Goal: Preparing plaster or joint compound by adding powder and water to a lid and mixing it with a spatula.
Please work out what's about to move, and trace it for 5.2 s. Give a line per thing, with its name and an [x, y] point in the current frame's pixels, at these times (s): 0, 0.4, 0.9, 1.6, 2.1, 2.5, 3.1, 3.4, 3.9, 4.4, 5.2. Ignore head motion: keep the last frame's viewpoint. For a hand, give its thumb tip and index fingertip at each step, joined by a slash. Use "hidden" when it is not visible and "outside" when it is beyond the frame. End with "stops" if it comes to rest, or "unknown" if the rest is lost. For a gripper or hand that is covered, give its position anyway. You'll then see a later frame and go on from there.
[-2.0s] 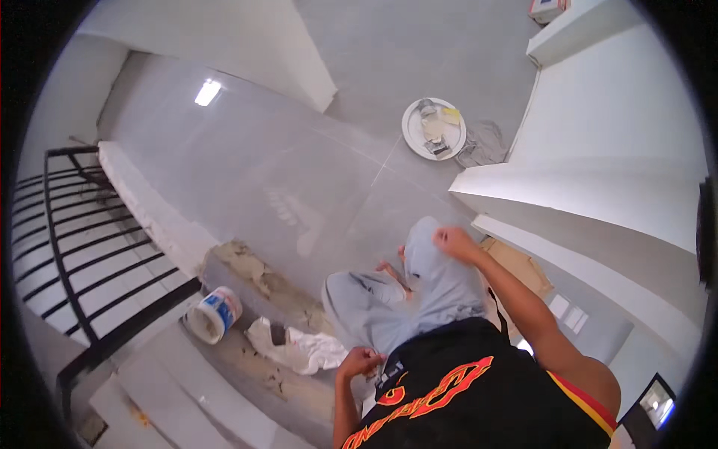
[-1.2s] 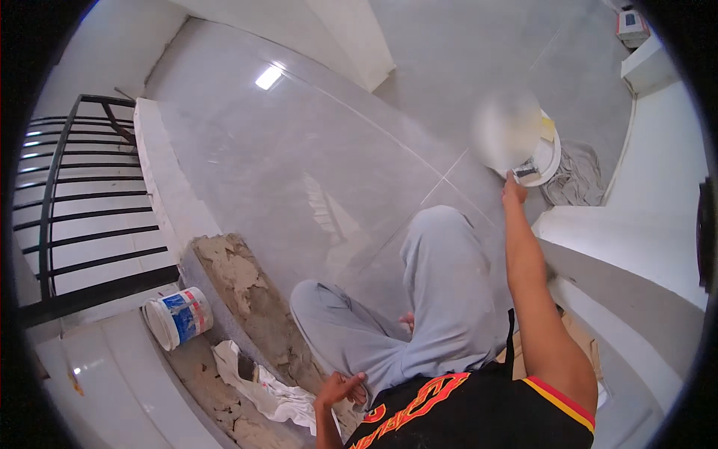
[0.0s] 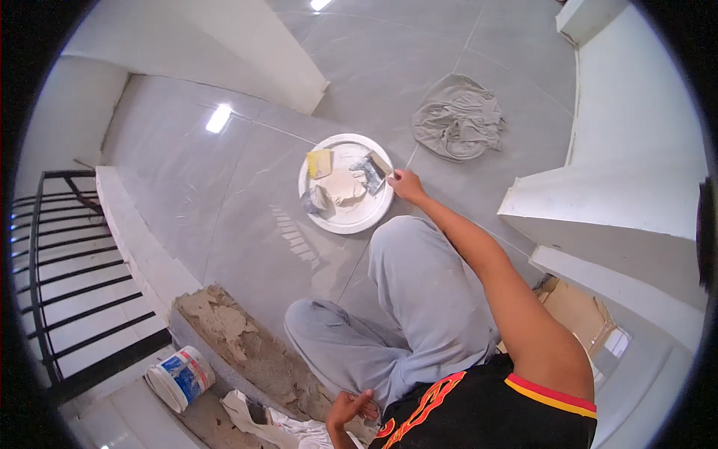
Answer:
crumpled gray cloth: [458, 117] [477, 113] [508, 77] [590, 112] [545, 126] stops
wide metal scraper with wooden grip: [371, 171] [379, 172] [379, 172] [379, 172] [379, 172] [379, 172] [379, 172] [379, 172] [379, 172] [391, 176] [370, 219]
left hand: [370, 389]/[372, 406] [369, 387]/[373, 404] [343, 342]/[351, 361] [349, 315]/[349, 340] [340, 320]/[342, 342] [343, 301]/[337, 323] [340, 300]/[329, 321] [341, 270]/[343, 270] [348, 262]/[347, 259] [361, 251]/[363, 248] [382, 221]/[381, 222]
right hand: [389, 178]/[393, 169] [494, 127]/[498, 127] [537, 26]/[542, 24] [632, 84]/[639, 92] [463, 216]/[464, 206] [525, 294]/[525, 289] [579, 351]/[574, 349] [591, 349]/[591, 346] [538, 255]/[540, 250] [401, 167]/[406, 151] [396, 184]/[400, 184]

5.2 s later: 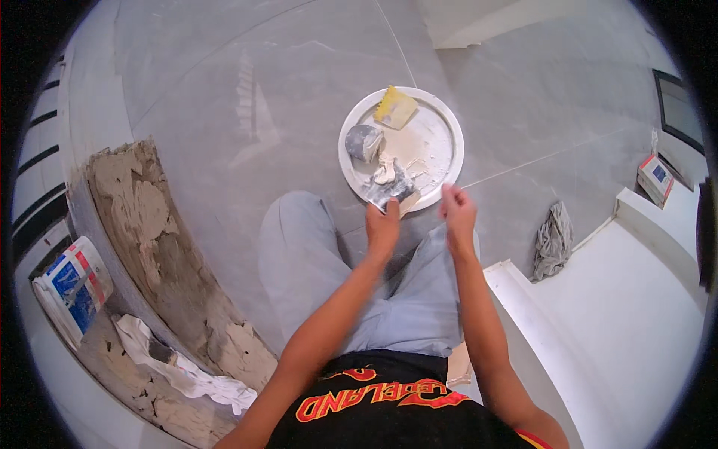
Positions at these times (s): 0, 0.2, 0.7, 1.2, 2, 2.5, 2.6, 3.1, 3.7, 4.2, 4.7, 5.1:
wide metal scraper with wooden grip: [392, 192] [379, 198] [369, 184] [385, 195] [372, 200] stops
yellow notched plastic spreader: [395, 108] [391, 108] [424, 121] [422, 204] [429, 167] [415, 184] [416, 187] [410, 196] [404, 192] [406, 194] [409, 182] [446, 162]
small gray plastic cup: [363, 143] [363, 143] [363, 143] [363, 143] [358, 146] [361, 147] [362, 150] [373, 168] [367, 166] [369, 169] [381, 184] [352, 165]
left hand: [396, 198]/[388, 192] [376, 202]/[371, 191] [365, 184]/[370, 182] [384, 197]/[385, 197] [360, 155]/[333, 136] [365, 144]/[350, 131] [361, 145]/[351, 139] [369, 163]/[357, 150] [365, 162]/[354, 153] [368, 167]/[358, 155] [381, 181]/[373, 166] [355, 162]/[338, 152]
right hand: [441, 182]/[441, 182] [415, 111]/[412, 87] [437, 127]/[440, 121] [423, 205]/[425, 208] [431, 168]/[434, 169] [418, 182]/[418, 181] [418, 184]/[416, 181] [416, 189]/[411, 189] [412, 188]/[407, 186] [411, 189]/[408, 189] [415, 177]/[411, 177] [447, 158]/[447, 160]

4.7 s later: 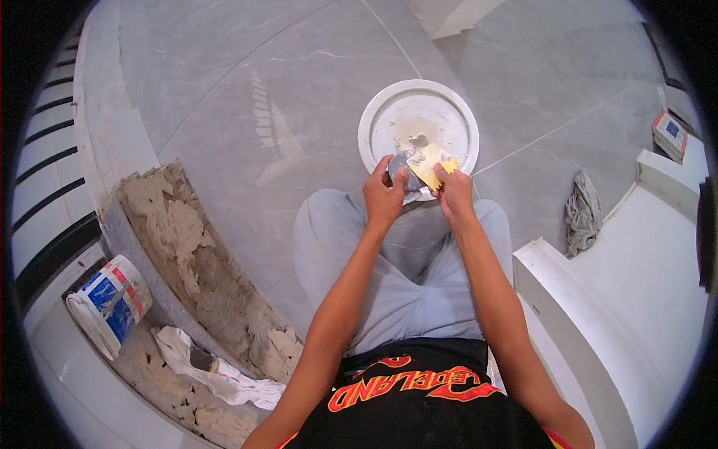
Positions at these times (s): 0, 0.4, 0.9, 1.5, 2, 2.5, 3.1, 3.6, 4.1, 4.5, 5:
yellow notched plastic spreader: [432, 165] [465, 143] [464, 150] [464, 150] [464, 150] [464, 150] [464, 150] [464, 150] [464, 150] hidden hidden
small gray plastic cup: [405, 169] [375, 157] [375, 159] [373, 151] stops
clear plastic bag of white powder: hidden hidden hidden [476, 375] [476, 375] [476, 367] [470, 368] [500, 369] [518, 260] [472, 184] [457, 177]
left hand: [404, 168]/[395, 155] [377, 154]/[360, 148] [384, 168]/[346, 155] [352, 176]/[348, 161] [353, 168]/[349, 155] [350, 163]/[350, 150] [365, 173]/[360, 162] [436, 229]/[440, 205] [471, 294]/[480, 218] [461, 224]/[432, 171] [457, 206]/[422, 172]
right hand: [437, 160]/[434, 162] [465, 140]/[466, 142] [482, 167]/[490, 167] [492, 323]/[498, 320] [478, 377]/[463, 381] [478, 368]/[467, 365] [472, 363]/[469, 365] [501, 393]/[499, 389] [544, 313]/[549, 309] [501, 175]/[501, 175] [478, 149]/[477, 152]

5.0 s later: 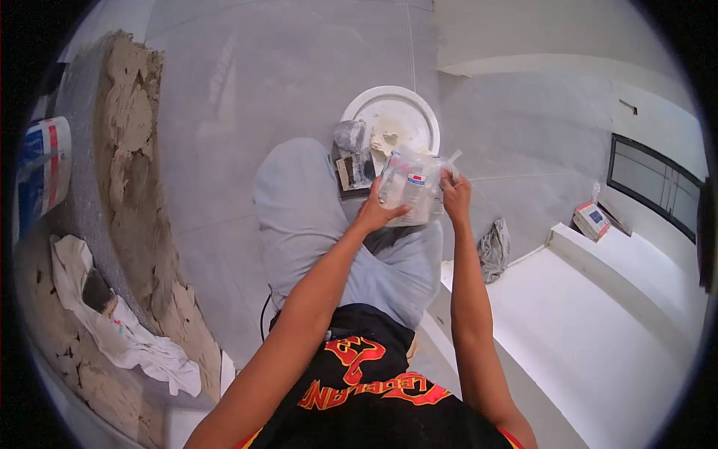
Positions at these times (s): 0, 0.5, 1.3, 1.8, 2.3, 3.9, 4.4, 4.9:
clear plastic bag of white powder: [413, 186] [418, 187] [427, 181] [428, 178] [428, 174] [438, 173] stops
left hand: [411, 208]/[384, 171] [410, 210]/[379, 177] [419, 206]/[388, 175] [423, 204]/[390, 178] [422, 202]/[387, 173] [429, 203]/[403, 174] stops
right hand: [443, 169]/[439, 172] [443, 167]/[439, 170] [449, 158]/[446, 161] [448, 152]/[448, 160] [446, 151]/[444, 153] [454, 148]/[457, 160] stops

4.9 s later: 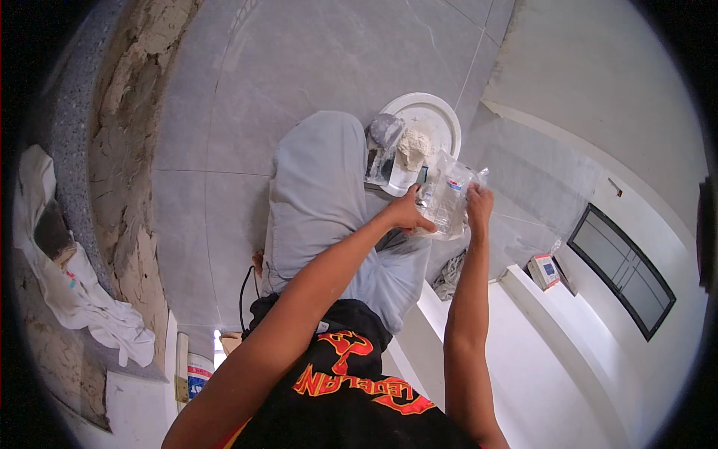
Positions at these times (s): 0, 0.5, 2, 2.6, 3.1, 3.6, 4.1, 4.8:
left hand: [432, 225]/[413, 184] [431, 216]/[409, 176] [428, 215]/[412, 175] [431, 213]/[411, 175] [433, 212]/[412, 173] [432, 210]/[413, 171] [431, 212]/[412, 170] [426, 219]/[413, 181]

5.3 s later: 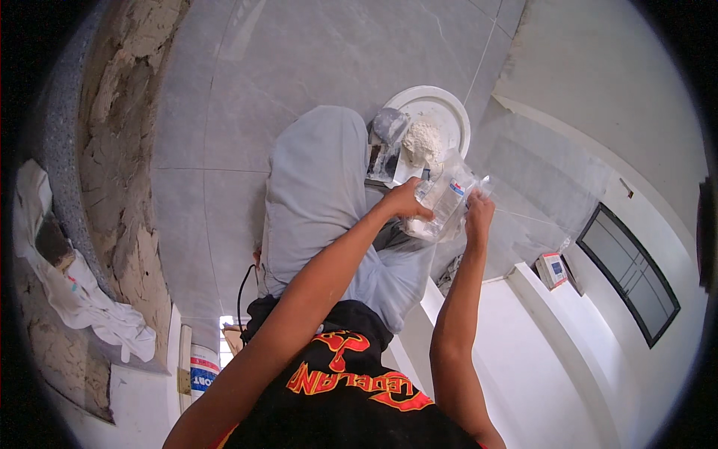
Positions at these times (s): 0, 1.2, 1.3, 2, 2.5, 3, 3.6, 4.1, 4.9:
left hand: [430, 217]/[417, 177] [431, 215]/[417, 182] [430, 216]/[416, 183] [437, 203]/[429, 180] [437, 190]/[421, 171] [436, 183]/[416, 170] [438, 187]/[422, 175] [444, 203]/[427, 175] [443, 178]/[436, 175]
right hand: [471, 186]/[465, 188] [469, 191]/[463, 189] [466, 195]/[460, 195] [469, 199]/[463, 196] [471, 193]/[464, 189] [469, 194]/[463, 190] [468, 194]/[461, 189] [468, 202]/[460, 194] [468, 238]/[464, 239]

